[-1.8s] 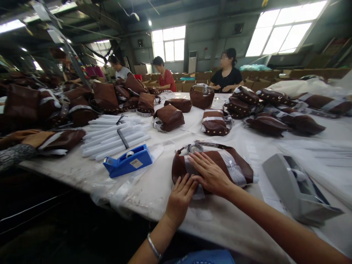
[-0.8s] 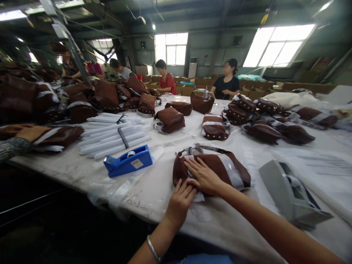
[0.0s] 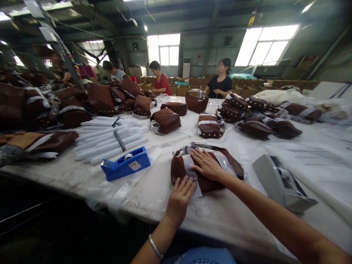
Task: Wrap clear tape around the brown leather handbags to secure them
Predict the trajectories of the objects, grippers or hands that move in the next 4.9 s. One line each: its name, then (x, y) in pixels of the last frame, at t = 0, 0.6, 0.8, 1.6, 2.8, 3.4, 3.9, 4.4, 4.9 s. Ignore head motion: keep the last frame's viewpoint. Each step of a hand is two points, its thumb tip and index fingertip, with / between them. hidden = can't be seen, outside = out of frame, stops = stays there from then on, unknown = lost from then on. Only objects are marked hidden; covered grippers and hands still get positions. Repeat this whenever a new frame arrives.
left hand: (190, 194)/(197, 185) (190, 194)/(197, 186) (190, 195)/(197, 186) (189, 195)/(198, 185) (195, 204)/(195, 185) (192, 188)/(187, 173) (193, 191)/(196, 184) stops
right hand: (193, 168)/(191, 152) (197, 185)/(190, 171) (213, 219)/(203, 204) (208, 223)/(199, 218) (202, 189)/(194, 183) (194, 183)/(190, 174) (204, 175)/(198, 168) (300, 186)/(295, 191) (335, 203)/(332, 202)

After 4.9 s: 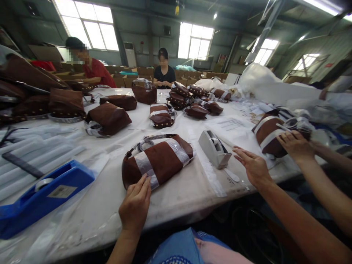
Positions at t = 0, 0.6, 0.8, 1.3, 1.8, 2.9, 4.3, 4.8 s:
brown leather handbag: (157, 161) (158, 162) (156, 161) (163, 159) (164, 159) (164, 165) (206, 85) (218, 93)
translucent white wrapping strip: (146, 167) (147, 168) (146, 167) (144, 170) (145, 175) (147, 169) (204, 77) hidden
left hand: (149, 184)/(151, 175) (149, 184)/(149, 174) (148, 183)/(144, 169) (143, 183)/(134, 165) (143, 185)/(133, 167) (136, 170)/(124, 161) unknown
right hand: (236, 150)/(235, 149) (234, 167)/(233, 167) (249, 171)/(237, 169) (164, 184)/(169, 181) (146, 175)/(148, 168) (179, 145)/(182, 133) (193, 98)/(190, 100) (127, 103)/(129, 109)

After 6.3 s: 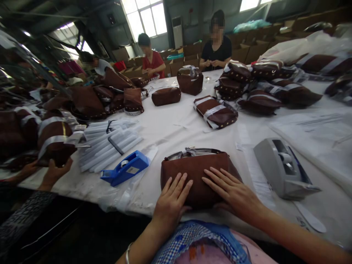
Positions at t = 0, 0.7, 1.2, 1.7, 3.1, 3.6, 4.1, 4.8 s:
brown leather handbag: (199, 180) (196, 178) (198, 176) (196, 177) (195, 174) (195, 173) (202, 176) (202, 173)
left hand: (191, 204)/(193, 182) (174, 197)/(180, 185) (172, 198)/(183, 191) (173, 200)/(184, 194) (190, 187)/(194, 177) (176, 181)/(180, 170) (218, 225)/(221, 224) (189, 180)/(189, 168)
right hand: (215, 198)/(204, 179) (219, 194)/(207, 183) (221, 190)/(210, 188) (203, 197)/(193, 182) (235, 178)/(238, 171) (216, 174)/(209, 159) (180, 176)/(179, 160) (213, 175)/(212, 159)

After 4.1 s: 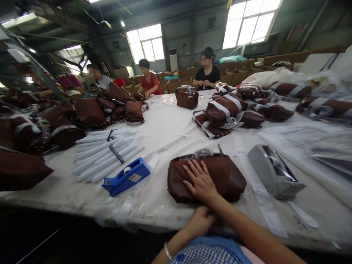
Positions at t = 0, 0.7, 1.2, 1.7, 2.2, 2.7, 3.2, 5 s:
brown leather handbag: (206, 178) (205, 176) (204, 176) (206, 178) (211, 173) (186, 156) (196, 176) hidden
left hand: (226, 223)/(228, 225) (193, 184)/(193, 171) (193, 185)/(194, 172) (204, 187)/(202, 171) (198, 183)/(194, 167) (190, 172)/(193, 162) (190, 181)/(191, 173) unknown
right hand: (186, 179)/(184, 163) (215, 178)/(214, 162) (214, 177)/(212, 162) (230, 185)/(226, 171) unknown

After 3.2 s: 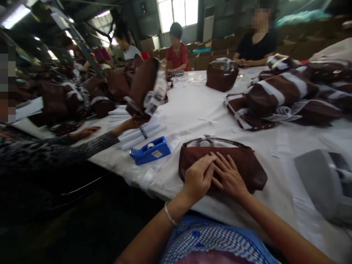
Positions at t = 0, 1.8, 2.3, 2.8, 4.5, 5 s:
brown leather handbag: (223, 167) hidden (216, 160) (220, 166) (217, 164) (215, 163)
white foam roll: hidden (141, 138) (182, 123) hidden hidden hidden
right hand: (211, 173)/(206, 158) (160, 130)/(159, 127) (205, 123)/(203, 121) unknown

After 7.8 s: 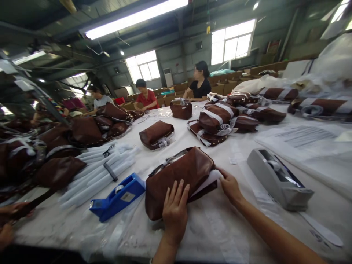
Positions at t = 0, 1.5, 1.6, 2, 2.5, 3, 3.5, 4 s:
brown leather handbag: (180, 182) (184, 192) (190, 191) (186, 192) stops
translucent white wrapping strip: (217, 175) (191, 162) (190, 160) (199, 159) (203, 178) (204, 177) (208, 183) (209, 185)
left hand: (180, 199)/(189, 186) (201, 203)/(203, 198) (200, 205)/(203, 198) (193, 208)/(202, 198) (192, 206)/(201, 196) (203, 209)/(210, 196) (204, 211)/(212, 200) (202, 210)/(213, 199)
right hand: (215, 173)/(210, 168) (193, 164)/(192, 164) (191, 162)/(192, 161) (198, 164)/(198, 161) (215, 196)/(205, 192) (218, 201)/(208, 196) (230, 215)/(225, 204) (225, 218)/(224, 217)

